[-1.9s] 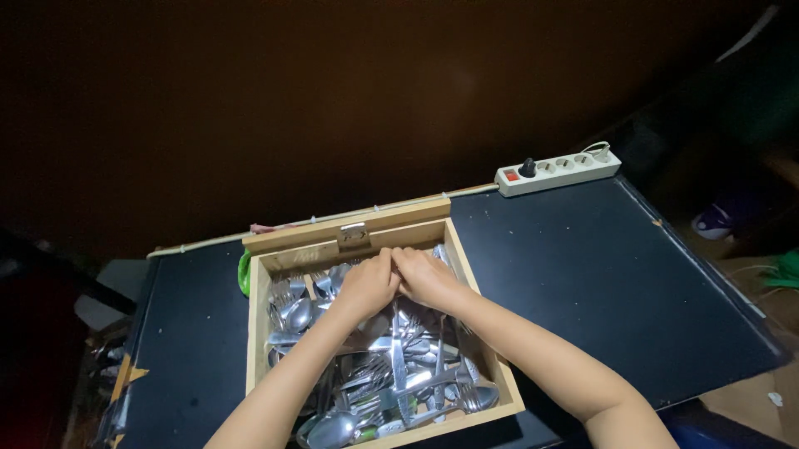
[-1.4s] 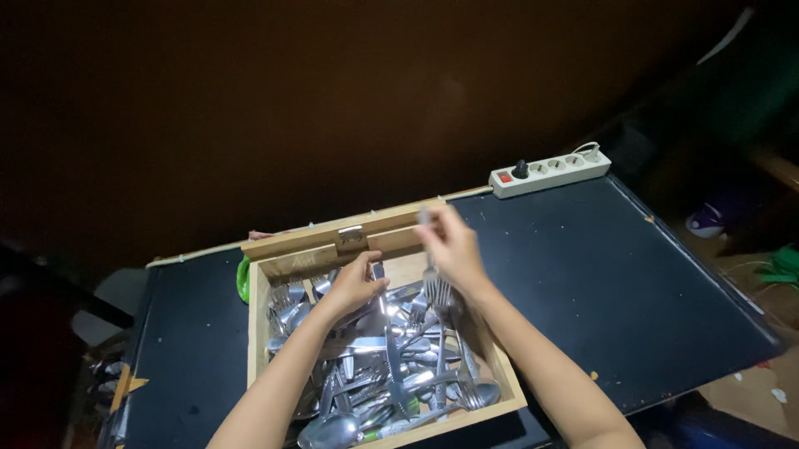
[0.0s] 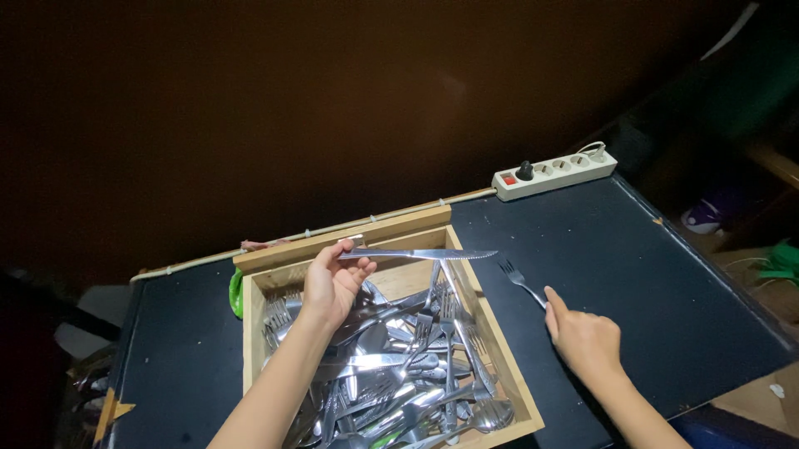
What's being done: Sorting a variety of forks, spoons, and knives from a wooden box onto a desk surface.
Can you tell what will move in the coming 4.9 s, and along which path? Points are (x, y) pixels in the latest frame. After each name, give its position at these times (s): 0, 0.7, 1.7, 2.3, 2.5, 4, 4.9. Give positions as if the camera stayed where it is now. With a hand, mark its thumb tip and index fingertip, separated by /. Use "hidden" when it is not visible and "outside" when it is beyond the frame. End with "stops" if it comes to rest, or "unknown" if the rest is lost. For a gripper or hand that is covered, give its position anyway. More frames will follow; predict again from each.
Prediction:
serrated table knife: (418, 254) (517, 274) hidden (553, 282) stops
steel table knife: hidden hidden hidden (404, 293) (419, 278) (506, 272) (506, 293)
left hand: (339, 244)/(347, 246) (439, 303)/(461, 299) (408, 318)/(399, 308) (398, 306)/(388, 295) (394, 299)/(396, 293) (423, 322)/(411, 314) (411, 300)/(429, 279)
right hand: (549, 309)/(551, 291) (536, 249)/(502, 248) (514, 240)/(509, 223) (417, 292)/(415, 286) (419, 280)/(415, 276) (528, 302)/(514, 271) (412, 293)/(393, 286)

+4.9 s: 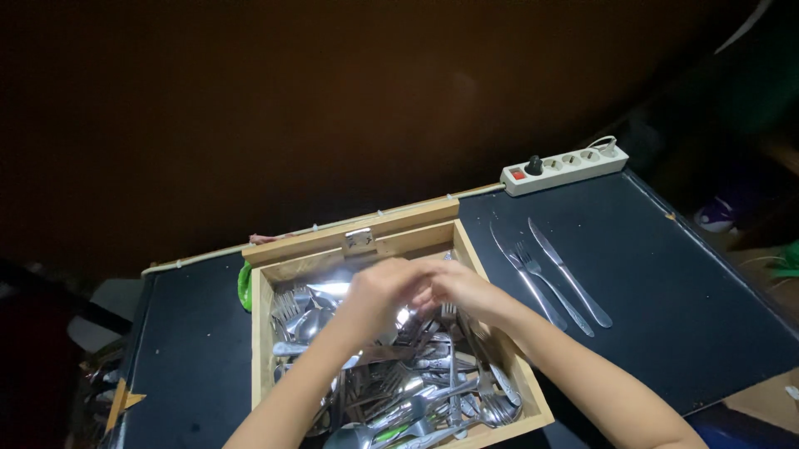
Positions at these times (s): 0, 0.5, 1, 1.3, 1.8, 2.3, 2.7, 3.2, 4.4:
steel spoon: hidden (508, 236) (546, 261) (552, 267) (563, 279) stops
pointed table knife: (377, 284) (377, 284) (377, 284) (390, 288) (388, 285) (369, 262) (515, 212) (587, 252) (600, 247)
left hand: (420, 288)/(438, 268) (452, 307)/(455, 271) (398, 286)/(385, 259) (392, 297)/(384, 281) (387, 289)/(382, 282) (393, 252)/(391, 248) (389, 240)/(392, 220) (401, 289)/(396, 277) (350, 275)/(356, 266)
right hand: (421, 283)/(401, 275) (492, 219)/(489, 227) (541, 237)/(543, 237) (504, 228)/(498, 207) (407, 309)/(411, 297) (415, 280)/(419, 269) (538, 237)/(539, 234) (606, 279)/(619, 279) (514, 221)/(513, 222)

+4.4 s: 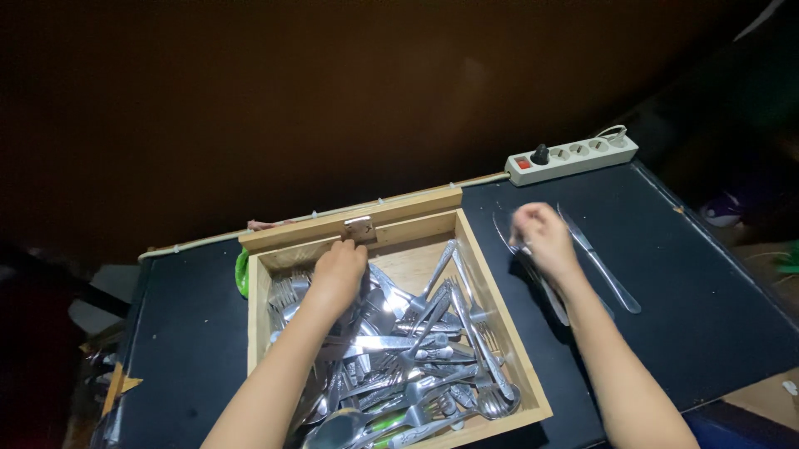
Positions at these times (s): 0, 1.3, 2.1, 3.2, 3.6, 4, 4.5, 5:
steel fork: hidden (523, 220) (563, 252) (571, 257) stops
steel fork: hidden hidden hidden (490, 276) (596, 247) (591, 250) (603, 263) (603, 263)
left hand: (350, 268)/(357, 259) (406, 236)/(408, 209) (423, 305)/(412, 286) (431, 265)/(426, 234) (406, 289)/(397, 265) (386, 298)/(382, 275) (377, 289)/(377, 285) (386, 274)/(385, 250)
right hand: (518, 217)/(516, 218) (520, 223)/(507, 233) (568, 245)/(576, 243) (483, 262)/(484, 259) (591, 242)/(595, 244) (590, 262)/(597, 246) (530, 227)/(528, 216) (485, 247)/(480, 240)

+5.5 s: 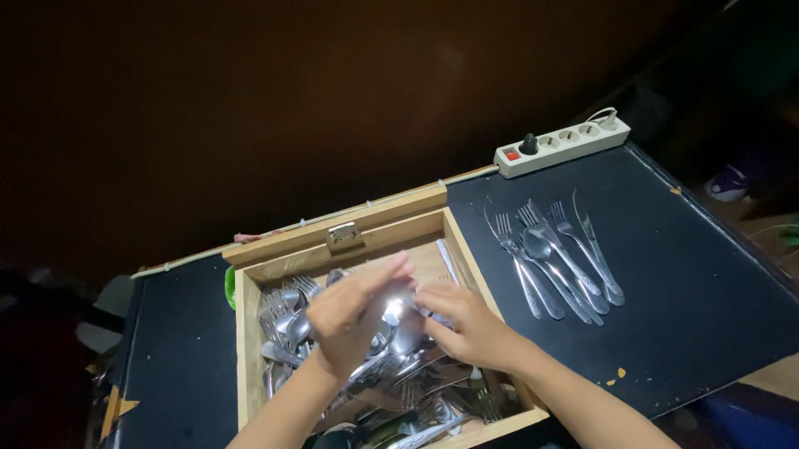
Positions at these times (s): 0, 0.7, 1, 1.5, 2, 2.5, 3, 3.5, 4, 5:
steel spoon: (402, 324) (575, 239) (572, 247) (573, 258) (573, 258) (573, 258) (573, 258) (573, 258) hidden hidden
steel spoon: hidden hidden hidden hidden (375, 344) (371, 304) (402, 333) (569, 222) (567, 251) (570, 259)
steel spoon: hidden hidden hidden hidden hidden hidden hidden hidden (400, 312) (431, 282)
left hand: (404, 280)/(395, 254) (409, 299)/(401, 276) (409, 312)/(407, 286) (408, 299)/(397, 293) (392, 367)/(400, 328) (396, 295)/(397, 288) (427, 286)/(438, 265) (418, 288)/(417, 264) (413, 351)/(414, 312) (387, 254)/(383, 213)
right hand: (422, 323)/(417, 313) (573, 228)/(576, 236) (561, 231)/(569, 233) (515, 233)/(517, 230) (511, 234)/(512, 232) (473, 246)/(468, 243) (412, 325)/(403, 298) (563, 197)/(564, 199) (557, 221)/(570, 212) (432, 282)/(422, 292)

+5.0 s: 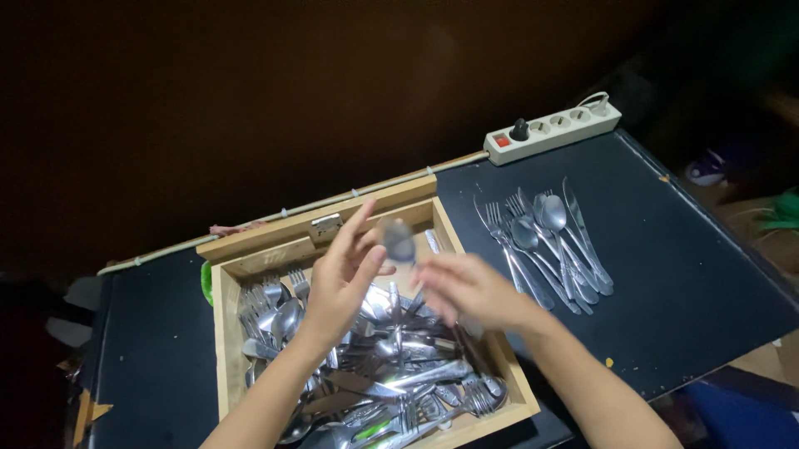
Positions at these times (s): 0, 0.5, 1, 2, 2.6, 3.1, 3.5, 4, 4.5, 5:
steel spoon: (424, 274) (595, 220) (593, 222) stops
steel fork: hidden hidden hidden (373, 252) (510, 277) stops
steel fork: hidden hidden hidden hidden hidden hidden (416, 304) (426, 265) (510, 258) (519, 283)
left hand: (379, 247)/(375, 204) (403, 289)/(400, 263) (389, 290)/(387, 272) (322, 217)/(312, 196) (445, 356)/(433, 307) (442, 346)/(440, 317) (430, 310)/(410, 302) (415, 276)/(404, 272) (432, 291)/(416, 290) (465, 370)/(457, 356)
right hand: (424, 274)/(415, 284) (594, 208)/(597, 209) (545, 192)/(544, 184) (417, 279)/(407, 273) (486, 217)/(486, 228) (475, 220)/(476, 213) (455, 241)/(448, 238) (505, 271)/(436, 252) (512, 205)/(503, 209) (487, 214)/(485, 207)

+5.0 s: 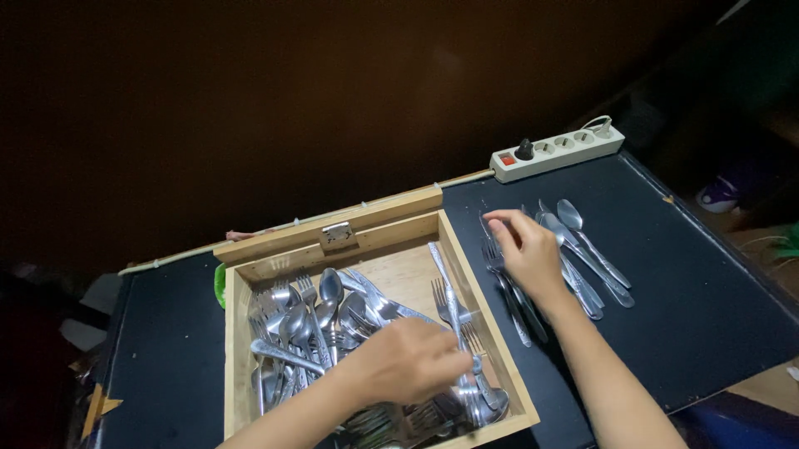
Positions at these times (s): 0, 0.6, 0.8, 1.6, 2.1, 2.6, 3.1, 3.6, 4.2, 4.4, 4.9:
steel fork: (472, 362) (503, 316) (533, 294) (544, 291) (551, 290) stops
patterned steel utensil: hidden hidden hidden (419, 341) (416, 291) (506, 234) (584, 252) (586, 266) stops
steel table knife: hidden hidden hidden hidden hidden hidden (387, 301) (386, 297) (387, 270) (428, 242) (641, 208)
left hand: (462, 379)/(455, 365) (480, 366)/(518, 370) (433, 317)/(432, 300) (406, 370)/(404, 335) (391, 304)/(396, 295) (411, 276)/(407, 227) (293, 207)/(300, 193) (276, 204)/(292, 196) (293, 207)/(307, 204) (298, 209)/(312, 204) (405, 306)/(404, 289)
right hand: (489, 226)/(488, 220) (480, 247)/(463, 253) (511, 220)/(502, 235) (492, 224)/(485, 220) (444, 278)/(434, 267) (504, 238)/(501, 243) (600, 253)/(595, 260) (401, 304)/(412, 292) (395, 283)/(398, 282) (433, 253)/(428, 251) (639, 215)/(629, 204)

